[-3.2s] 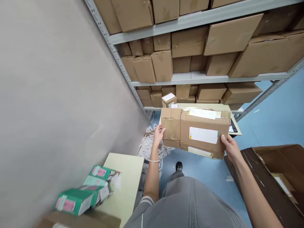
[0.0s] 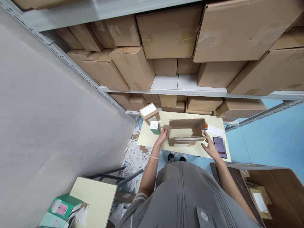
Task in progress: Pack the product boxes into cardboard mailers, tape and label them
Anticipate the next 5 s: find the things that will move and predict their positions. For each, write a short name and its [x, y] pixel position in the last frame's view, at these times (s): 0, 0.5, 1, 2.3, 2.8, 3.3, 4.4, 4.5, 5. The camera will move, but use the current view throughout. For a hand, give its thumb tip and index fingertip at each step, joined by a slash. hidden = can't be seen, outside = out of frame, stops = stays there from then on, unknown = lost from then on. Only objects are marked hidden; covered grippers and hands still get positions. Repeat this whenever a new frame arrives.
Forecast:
brown cardboard mailer box: [187, 132] [186, 133] [185, 135] [182, 134] [182, 135] [180, 136] stops
left hand: [168, 129]/[168, 125] [174, 131]/[169, 123] [173, 128]/[171, 122] [176, 132]/[170, 124] [173, 133]/[170, 125] [170, 132]/[168, 127] [167, 135]/[167, 131] [167, 136]/[166, 131] [177, 132]/[177, 122]
right hand: [201, 143]/[204, 131] [198, 143]/[202, 128] [200, 144]/[196, 143] [198, 141]/[194, 141] [197, 140]/[195, 140] [194, 135]/[195, 130] unknown

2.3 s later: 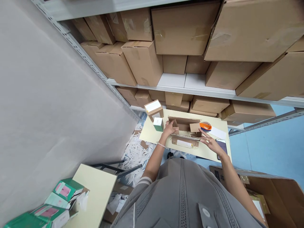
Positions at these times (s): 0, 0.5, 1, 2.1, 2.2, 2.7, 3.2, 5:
left hand: [179, 130]/[173, 122] [176, 130]/[174, 123] [173, 129]/[172, 125] [170, 133]/[169, 128] [170, 133]/[169, 128] [180, 130]/[181, 120] [181, 138]/[182, 130] [181, 138]/[181, 130]
right hand: [200, 140]/[197, 141] [200, 140]/[198, 140] [197, 135]/[198, 130] unknown

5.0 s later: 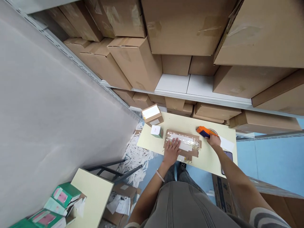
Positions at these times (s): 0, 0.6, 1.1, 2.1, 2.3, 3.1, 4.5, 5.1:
brown cardboard mailer box: [182, 145] [184, 145] [189, 148] [189, 148] [189, 148] [188, 148] [189, 148] [191, 148]
orange and blue tape dispenser: hidden [204, 138] [202, 146] [199, 145] stops
left hand: [181, 151]/[181, 142] [184, 152]/[184, 142] [186, 143]/[189, 140] [188, 142]/[188, 139] [184, 139]/[184, 137] [187, 143]/[184, 140] [174, 137]/[174, 140] [188, 156]/[187, 136]

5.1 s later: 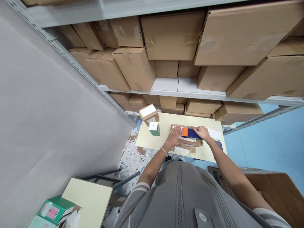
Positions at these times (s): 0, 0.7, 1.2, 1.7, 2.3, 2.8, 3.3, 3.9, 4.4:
brown cardboard mailer box: [186, 139] [185, 138] [185, 134] [184, 134] [182, 136] [179, 138] stops
orange and blue tape dispenser: [191, 133] [195, 129] [223, 128] [221, 126] [220, 125] [206, 128] [207, 140] [202, 125] [202, 130]
left hand: [184, 145]/[181, 128] [185, 144]/[181, 127] [179, 141]/[177, 125] [194, 144]/[196, 123] [187, 144]/[194, 126] [187, 149]/[189, 131] [188, 149]/[190, 131] [190, 144]/[186, 128] [173, 129]/[162, 125]
right hand: [191, 127]/[195, 134] [193, 128]/[198, 133] [217, 123]/[223, 128] [217, 121]/[221, 126] [212, 124]/[220, 128] [199, 131]/[206, 136] [200, 139]/[205, 145] [199, 133]/[202, 131] [187, 133]/[190, 134]

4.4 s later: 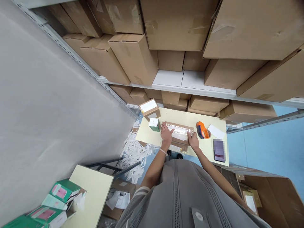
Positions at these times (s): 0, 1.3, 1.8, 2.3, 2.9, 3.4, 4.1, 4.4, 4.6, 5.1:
brown cardboard mailer box: [179, 136] [189, 131] [190, 125] [185, 132] [184, 132] [185, 135] [186, 138] [192, 138] [194, 136] [144, 173]
left hand: [174, 127]/[163, 122] [164, 119]/[170, 121] [165, 120]/[170, 119] [171, 136]/[174, 129] [170, 139]/[168, 132] [174, 147]/[171, 134] [176, 149]/[170, 134] [179, 150]/[171, 133] [179, 157]/[166, 139] [132, 217]/[115, 207]
right hand: [188, 132]/[191, 133] [221, 129]/[207, 126] [212, 132]/[209, 130] unknown

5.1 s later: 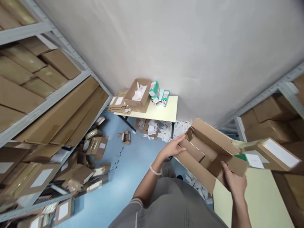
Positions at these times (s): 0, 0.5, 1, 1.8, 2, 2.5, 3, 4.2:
brown cardboard mailer box: [209, 155] [166, 114] [165, 110] [166, 107] [162, 106] [165, 105] [160, 103] [241, 206]
bunch of white packing paper: hidden hidden [136, 89] [134, 80] [149, 84] [151, 94] [155, 102] [231, 194]
left hand: [187, 151]/[187, 135] [150, 113]/[151, 107] [139, 95]/[134, 91] [133, 85]/[135, 83] [142, 88]/[147, 87] [147, 92]/[154, 90] [149, 94]/[154, 88] [226, 176]/[238, 176]
right hand: [223, 162]/[228, 165] [175, 117]/[180, 121] [170, 110]/[177, 116] [171, 108]/[176, 115] [169, 107]/[174, 113] [170, 107]/[175, 113] [170, 111]/[174, 117] outside

